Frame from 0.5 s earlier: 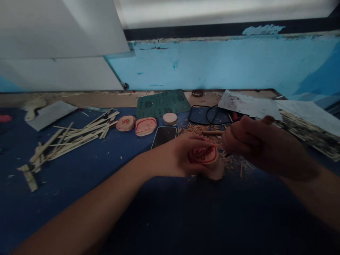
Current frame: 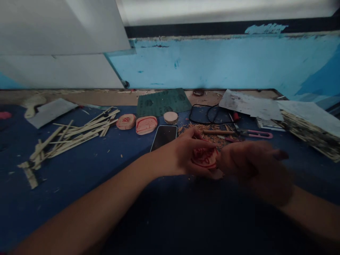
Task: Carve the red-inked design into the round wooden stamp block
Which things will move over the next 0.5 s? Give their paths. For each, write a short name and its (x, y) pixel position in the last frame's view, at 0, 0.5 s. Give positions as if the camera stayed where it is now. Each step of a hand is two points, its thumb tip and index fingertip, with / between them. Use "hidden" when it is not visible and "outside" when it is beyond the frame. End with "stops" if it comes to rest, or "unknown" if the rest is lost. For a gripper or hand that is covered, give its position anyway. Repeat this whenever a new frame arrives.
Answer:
right hand: (232, 142)/(253, 178) (240, 141)/(255, 176)

